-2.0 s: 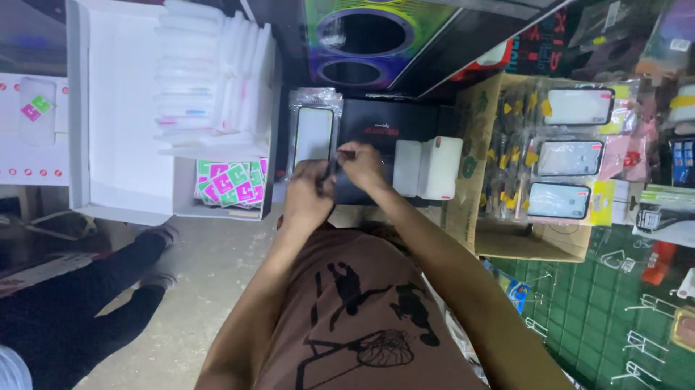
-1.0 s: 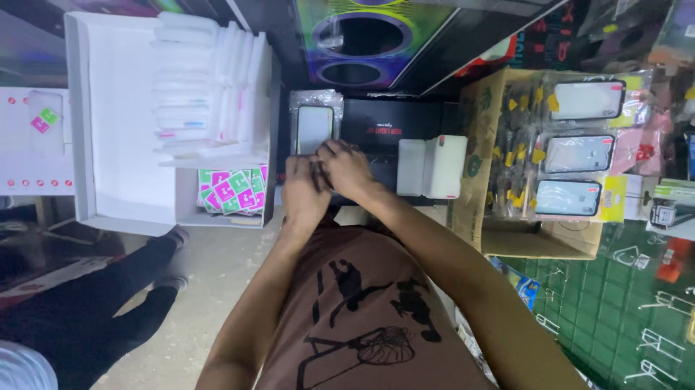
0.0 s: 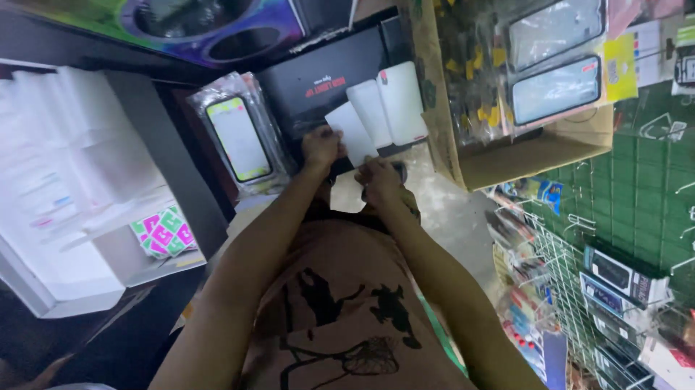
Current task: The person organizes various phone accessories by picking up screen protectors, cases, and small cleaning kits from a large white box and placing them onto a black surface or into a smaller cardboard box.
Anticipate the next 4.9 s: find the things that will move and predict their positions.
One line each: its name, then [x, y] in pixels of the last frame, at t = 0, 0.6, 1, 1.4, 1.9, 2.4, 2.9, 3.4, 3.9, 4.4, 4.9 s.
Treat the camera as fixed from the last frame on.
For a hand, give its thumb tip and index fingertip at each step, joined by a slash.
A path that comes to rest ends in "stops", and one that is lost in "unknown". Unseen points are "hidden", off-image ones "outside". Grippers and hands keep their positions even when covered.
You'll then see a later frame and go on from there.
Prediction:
white screen protector sheet: [351, 134] [367, 116] [363, 110] stops
bagged phone case with lime-green trim: [238, 139] [238, 139] [238, 139] [238, 139] [229, 145] [232, 144] [280, 145] [370, 147] [513, 124] [567, 72] [553, 82]
left hand: [343, 130]/[341, 129] [359, 111]/[355, 112] [354, 104]/[349, 110] [287, 153]/[285, 149] [229, 209]/[209, 188] [244, 205]/[224, 177] [240, 171]/[226, 157] [349, 146]/[359, 140] [487, 160]/[487, 144] [574, 77]/[567, 55] [582, 80]/[576, 47]
right hand: [368, 158]/[372, 163] [379, 137]/[381, 138] [380, 146]/[380, 147] [312, 157]/[312, 155] [250, 155]/[258, 149] [239, 158]/[250, 142] [284, 160]/[280, 150] [398, 159]/[397, 144] [561, 155]/[572, 149] [609, 96]/[618, 96] [601, 95]/[611, 96]

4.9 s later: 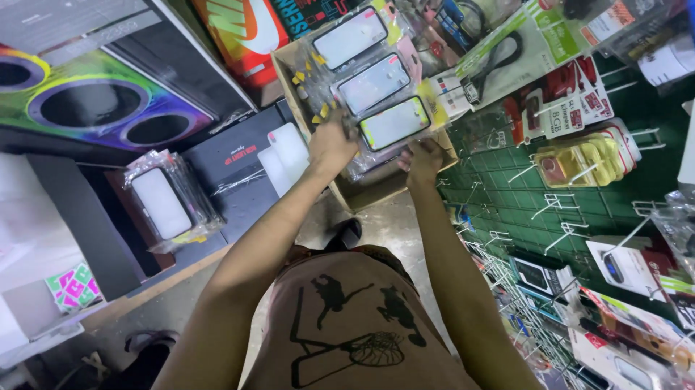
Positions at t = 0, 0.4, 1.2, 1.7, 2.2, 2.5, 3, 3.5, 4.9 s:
white screen protector sheet: [162, 203] [162, 203] [162, 203] [162, 203] [162, 203] [161, 217] [156, 218] [124, 178] [269, 193]
left hand: [352, 133]/[344, 113] [302, 171]/[301, 160] [128, 243]/[105, 234] [132, 276]/[116, 261] [145, 276]/[130, 261] [146, 279]/[130, 264] [141, 279]/[137, 267] [129, 273]/[126, 260] [245, 182]/[248, 189]
right hand: [411, 138]/[422, 138] [412, 142]/[418, 136] [170, 233]/[165, 225] [126, 250]/[100, 231] [134, 240]/[107, 226] [130, 250]/[101, 232] [119, 241]/[103, 233] [79, 193]/[83, 185] [264, 214]/[262, 218]

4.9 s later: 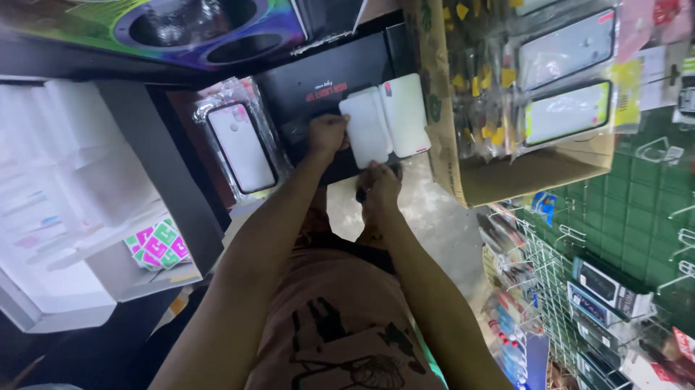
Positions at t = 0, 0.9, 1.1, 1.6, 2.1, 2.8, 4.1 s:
white screen protector sheet: [365, 130] [369, 111] stops
bagged phone case with black trim: [241, 148] [241, 148] [241, 148] [226, 147] [228, 149] [220, 151] [340, 127]
left hand: [348, 114]/[348, 123] [338, 130]/[331, 129] [291, 158]/[286, 151] [232, 204]/[212, 179] [247, 201]/[226, 176] [243, 214]/[219, 184] [307, 131]/[322, 122]
right hand: [373, 161]/[371, 165] [367, 173]/[366, 169] [322, 174]/[319, 168] [239, 166]/[253, 153] [246, 168]/[255, 155] [237, 165]/[241, 152] [365, 164]/[362, 144]

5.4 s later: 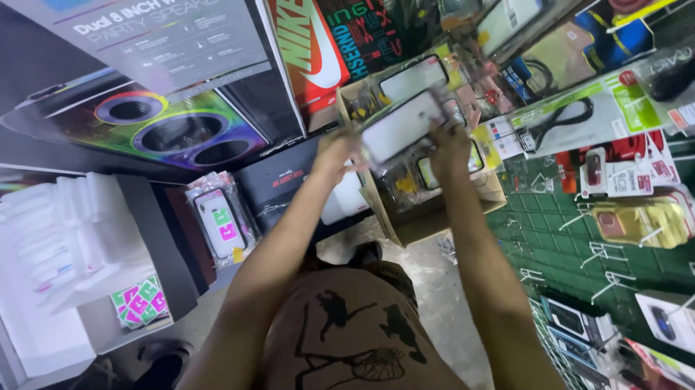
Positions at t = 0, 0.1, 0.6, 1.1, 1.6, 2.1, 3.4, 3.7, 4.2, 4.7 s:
bagged phone case with black trim: [402, 127] [423, 100] [439, 81] [418, 91] stops
green and pink cleaning wipe packet: [225, 223] [225, 223] [225, 223] [225, 223] [225, 223] [225, 223] [230, 240] [242, 235] [158, 310] [117, 346]
left hand: [357, 140]/[361, 134] [378, 106]/[379, 99] [399, 78]/[398, 78] [382, 107]/[374, 94] [246, 235]/[242, 224] [197, 280]/[168, 273] [206, 271]/[182, 259] [190, 262]/[188, 259] [60, 360]/[59, 350] [42, 386]/[34, 376]
right hand: [432, 123]/[434, 119] [456, 96]/[463, 95] [469, 74]/[476, 74] [463, 96]/[489, 76] [319, 183]/[311, 171] [226, 261]/[229, 247] [206, 251]/[202, 237] [209, 237]/[209, 233] [96, 322]/[96, 315] [52, 359]/[52, 350]

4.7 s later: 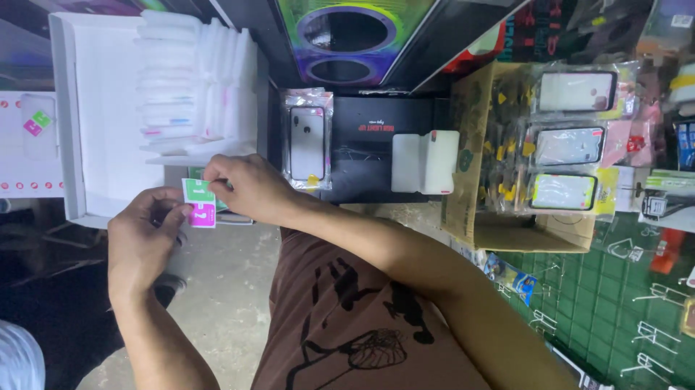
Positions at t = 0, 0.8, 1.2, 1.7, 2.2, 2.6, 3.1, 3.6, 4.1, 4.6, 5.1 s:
green and pink cleaning wipe packet: [200, 203] [218, 192] stops
white protector sheet with camera cutout: [307, 143] [307, 143] [307, 143] [318, 140] [315, 144] [319, 135] [331, 130] [403, 145] [424, 168] [434, 166] [432, 165]
left hand: [186, 209]/[177, 195] [319, 143]/[315, 130] [323, 147]/[300, 109] [322, 147]/[300, 113] [322, 133]/[315, 113] [320, 122]/[321, 102] [327, 119]/[331, 98] [409, 112]/[412, 107] [432, 135]/[428, 134] [444, 134]/[442, 136] [431, 138]/[438, 131]
right hand: [207, 187]/[208, 178] [327, 134]/[325, 126] [328, 147]/[322, 107] [329, 141]/[325, 115] [322, 129]/[319, 114] [325, 158]/[325, 153] [332, 154]/[332, 152] [416, 174]/[414, 173] [434, 191]/[433, 192] stops

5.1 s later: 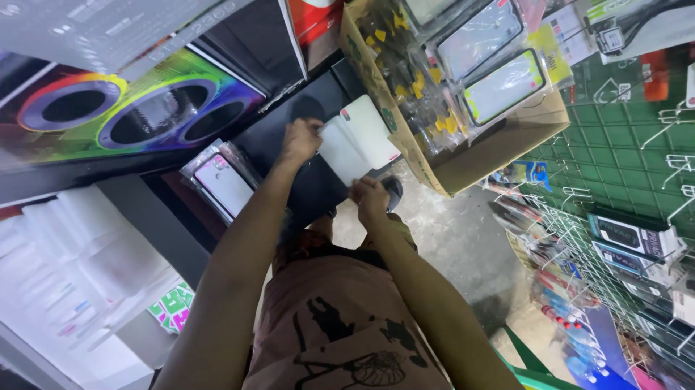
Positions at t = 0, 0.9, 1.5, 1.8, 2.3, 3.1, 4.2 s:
white protector sheet with camera cutout: [344, 153] [331, 139] stops
bagged phone case with purple trim: [224, 185] [224, 185] [216, 179] [220, 180] [268, 156] [302, 136] [407, 151]
left hand: [319, 135]/[322, 122] [254, 192]/[244, 180] [221, 239]/[192, 225] [208, 232]/[171, 225] [223, 195]/[233, 185] [274, 182]/[272, 165] [375, 210]/[374, 195]
right hand: [358, 182]/[363, 177] [293, 192]/[291, 186] [230, 215]/[234, 201] [230, 204]/[228, 192] [276, 209]/[275, 189] [319, 224]/[318, 198] [457, 165]/[470, 149]

